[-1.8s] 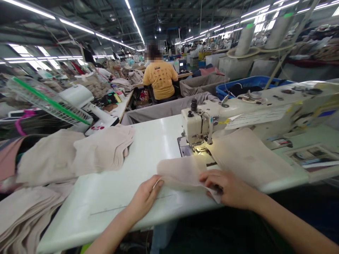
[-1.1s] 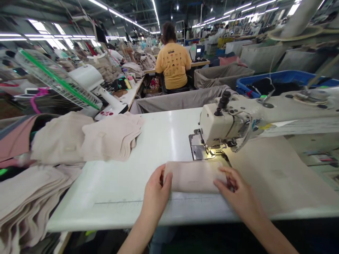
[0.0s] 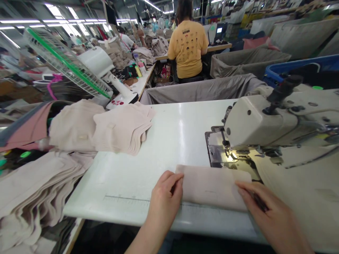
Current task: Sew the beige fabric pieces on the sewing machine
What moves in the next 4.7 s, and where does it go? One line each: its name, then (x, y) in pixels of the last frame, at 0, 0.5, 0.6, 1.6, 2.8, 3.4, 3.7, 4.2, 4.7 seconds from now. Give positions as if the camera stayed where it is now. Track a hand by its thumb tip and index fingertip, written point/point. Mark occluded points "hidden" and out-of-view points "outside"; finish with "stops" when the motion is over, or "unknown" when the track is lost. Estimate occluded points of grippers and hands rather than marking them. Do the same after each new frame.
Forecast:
folded beige fabric piece: (213, 187) (213, 187) (213, 188) (212, 188) (209, 183) (209, 183) (210, 180) (217, 158) (218, 157)
left hand: (179, 179)/(186, 178) (179, 182)/(185, 172) (179, 182)/(185, 172) (178, 178)/(185, 173) (182, 174)/(183, 171) (183, 175)/(183, 170) (185, 169)/(188, 166) (219, 144)/(219, 136) (219, 142)/(220, 137)
right hand: (242, 192)/(237, 188) (242, 194)/(238, 190) (242, 195)/(238, 191) (242, 193)/(238, 190) (241, 185)/(236, 185) (244, 185)/(239, 185) (249, 189)/(239, 183) (232, 186)/(228, 179) (233, 183)/(229, 178)

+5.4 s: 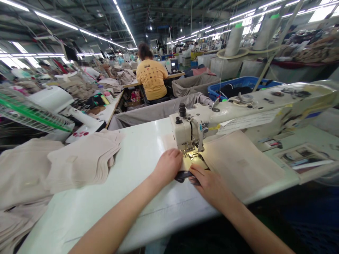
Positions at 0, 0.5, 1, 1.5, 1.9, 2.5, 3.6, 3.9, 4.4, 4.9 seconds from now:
folded beige fabric piece: (175, 150) (174, 147) (172, 143) (171, 142) (163, 144) (161, 176) (164, 173) (162, 163) (161, 159) (159, 157)
left hand: (180, 156)/(180, 156) (184, 167)/(188, 166) (182, 163)/(186, 157) (181, 163)/(186, 156) (181, 161)/(184, 156) (184, 171)/(189, 165) (191, 185)/(195, 178) (187, 169)/(190, 167) (184, 163)/(187, 160) (184, 163)/(188, 160)
right hand: (194, 178)/(189, 175) (191, 170)/(186, 165) (193, 173)/(187, 165) (193, 173)/(188, 166) (193, 173)/(188, 167) (194, 176)/(188, 171) (197, 179)/(190, 173) (192, 168)/(188, 164) (192, 174)/(188, 167) (191, 174)/(188, 167)

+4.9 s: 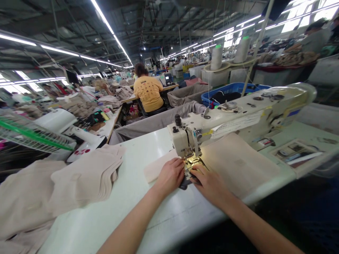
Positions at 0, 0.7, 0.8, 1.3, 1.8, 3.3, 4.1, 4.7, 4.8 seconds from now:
folded beige fabric piece: (161, 166) (160, 185) (168, 193) (181, 184) (167, 186) (168, 178) (163, 162) stops
left hand: (185, 169)/(189, 166) (181, 184)/(187, 176) (177, 182)/(186, 177) (163, 176)/(160, 176) (190, 184)/(193, 176) (191, 186)/(195, 178) (186, 169)/(188, 165) stops
right hand: (194, 180)/(190, 173) (203, 178)/(199, 176) (203, 178)/(199, 176) (210, 188)/(196, 183) (211, 193)/(195, 191) (208, 186)/(192, 180) (201, 177)/(189, 173) (203, 181)/(189, 175) (203, 181)/(189, 175)

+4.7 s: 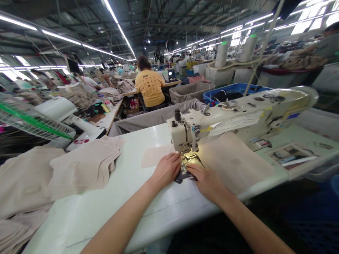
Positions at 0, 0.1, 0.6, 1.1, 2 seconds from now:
folded beige fabric piece: (160, 156) (160, 156) (190, 195) (187, 185) (184, 175)
left hand: (181, 164)/(184, 160) (181, 164)/(184, 159) (187, 186)/(190, 179) (184, 179)/(187, 172) (181, 172)/(185, 165)
right hand: (198, 176)/(185, 169) (197, 176)/(185, 170) (196, 183)/(189, 179) (197, 180)/(188, 176) (200, 177)/(194, 174)

